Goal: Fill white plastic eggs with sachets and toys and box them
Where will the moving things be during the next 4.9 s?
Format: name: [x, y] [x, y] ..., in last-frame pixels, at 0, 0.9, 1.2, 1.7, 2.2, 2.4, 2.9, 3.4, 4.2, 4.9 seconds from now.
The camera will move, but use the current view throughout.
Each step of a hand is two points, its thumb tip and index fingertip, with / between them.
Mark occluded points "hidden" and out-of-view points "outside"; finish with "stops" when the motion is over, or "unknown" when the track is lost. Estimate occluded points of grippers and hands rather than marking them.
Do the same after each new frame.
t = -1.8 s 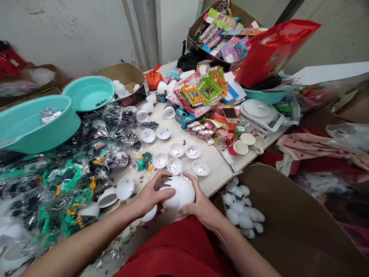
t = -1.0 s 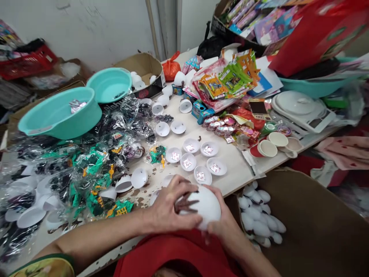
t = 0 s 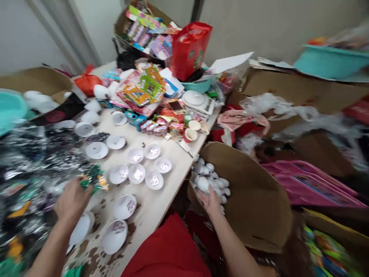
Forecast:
bagged green and orange toy: [95, 179] [127, 191] [136, 194] [149, 211] [153, 226] [148, 178] [151, 192] [142, 206] [129, 216] [126, 205]
white egg bottom half with sachet: [154, 180] [154, 180] [154, 180] [154, 180] [154, 180] [154, 180] [155, 199] [152, 210] [142, 225] [130, 216]
white egg top half with brown dinosaur mark: [80, 229] [80, 229] [80, 229] [80, 229] [80, 229] [80, 229] [80, 229] [80, 229] [80, 229] [78, 217]
left hand: [94, 180]/[84, 177] [127, 180]/[125, 184] [139, 185]/[136, 180] [155, 222]/[160, 219] [162, 211]/[163, 212] [148, 171]/[147, 173] [151, 180]/[150, 181] [151, 203]/[151, 197] [145, 215]/[145, 211] [81, 222]/[80, 227]

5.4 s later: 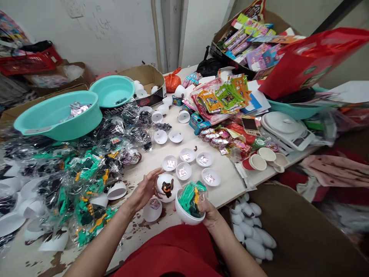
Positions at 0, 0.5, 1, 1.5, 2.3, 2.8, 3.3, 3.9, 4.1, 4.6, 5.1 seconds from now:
white egg bottom half with sachet: [189, 211] [189, 209] [186, 203] [190, 201] [192, 202] [191, 199] [196, 198] [193, 197] [193, 199] [191, 193] [200, 191]
white egg top half with brown dinosaur mark: [167, 187] [161, 181] [175, 193] [176, 194] [176, 196] [175, 196] [179, 195] [176, 196] [176, 198] [178, 190] [183, 190]
left hand: [156, 179]/[163, 170] [165, 188]/[165, 172] [179, 197]/[180, 180] [179, 200]/[178, 182] [181, 201]/[179, 184] [179, 192]/[177, 184] [184, 195]/[181, 181] [181, 190]/[177, 183] [180, 190]/[176, 187] [185, 183]/[180, 175] [189, 198]/[182, 175]
right hand: [198, 209]/[180, 196] [187, 207]/[182, 190] [184, 207]/[181, 184] [181, 210]/[186, 183] [181, 214]/[186, 181] [183, 202]/[186, 179] [189, 208]/[187, 178] [187, 199]/[187, 180] [183, 210]/[185, 183] [193, 182]/[184, 187] [194, 195]/[194, 182]

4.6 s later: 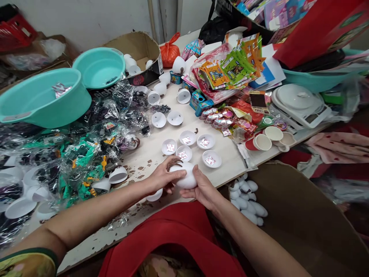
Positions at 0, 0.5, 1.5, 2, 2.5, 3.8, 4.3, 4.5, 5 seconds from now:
white egg bottom half with sachet: [191, 176] [200, 175] hidden hidden hidden hidden hidden hidden hidden
bagged black and purple toy: hidden hidden hidden hidden [180, 155] [190, 191] [141, 192] [144, 191] [144, 196]
left hand: [184, 167]/[179, 160] [188, 183]/[181, 159] [152, 140]/[149, 128] unknown
right hand: [193, 166]/[184, 170] [193, 179]/[194, 165] unknown

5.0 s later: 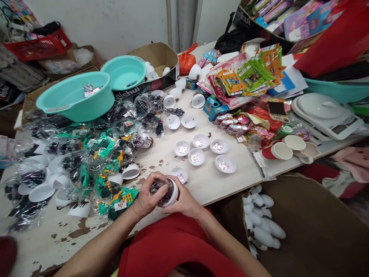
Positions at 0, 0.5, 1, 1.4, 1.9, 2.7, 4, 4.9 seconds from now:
bagged black and purple toy: [161, 190] [175, 184] [212, 168] [238, 178] [229, 182] [212, 193] hidden hidden
white egg bottom half with sachet: [169, 192] [180, 182] [208, 172] [230, 184] [221, 191] [210, 198] [208, 191] [212, 195]
white egg top half with brown claw marks: [189, 121] [189, 121] [189, 121] [192, 120] [197, 163] [194, 179] [192, 187] [192, 189]
left hand: [166, 186]/[165, 183] [187, 185]/[180, 185] [213, 149]/[217, 141] [196, 123]/[196, 125] [201, 150]/[200, 149] [198, 189]/[206, 169] [197, 203]/[206, 182] [205, 186]/[196, 172]
right hand: [164, 214]/[165, 178] [171, 205]/[175, 174] [207, 175]/[209, 159] [234, 185]/[232, 172] [241, 195]/[220, 171] [209, 202]/[204, 181] [208, 188]/[203, 171] [207, 198]/[203, 177]

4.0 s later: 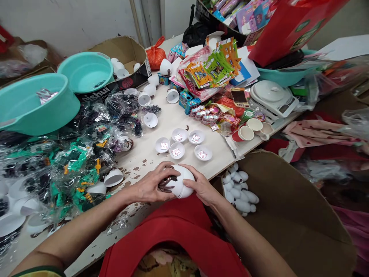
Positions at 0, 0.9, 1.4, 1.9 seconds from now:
white egg bottom half with sachet: [186, 182] [187, 184] [237, 184] hidden
white egg top half with brown claw marks: [173, 181] [171, 183] [228, 175] hidden
bagged dark purple toy: hidden hidden [118, 139] [102, 135]
left hand: [174, 196]/[181, 175] [177, 180]/[172, 167] [151, 146]/[148, 132] [106, 142]/[105, 143]
right hand: [183, 180]/[179, 165] [180, 190]/[179, 171] [238, 178]/[233, 178] [232, 178]/[238, 183]

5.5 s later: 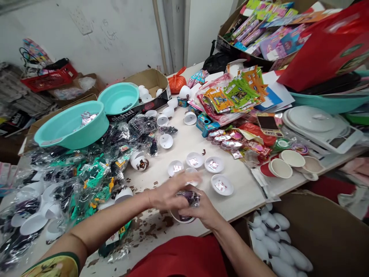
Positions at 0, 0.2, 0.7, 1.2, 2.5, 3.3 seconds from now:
bagged dark purple toy: [189, 201] [203, 195] [200, 210] [194, 207] hidden hidden
white egg bottom half with sachet: hidden [197, 200] [197, 218] [194, 215] [194, 226] [197, 222]
white egg top half with brown dinosaur mark: [166, 141] [167, 140] [160, 205] [161, 195] [180, 220] [180, 221]
left hand: [188, 189]/[196, 178] [170, 150]/[172, 148] [160, 186]/[158, 190] [166, 200]/[162, 188] [181, 236]/[190, 212] [187, 212]/[187, 203]

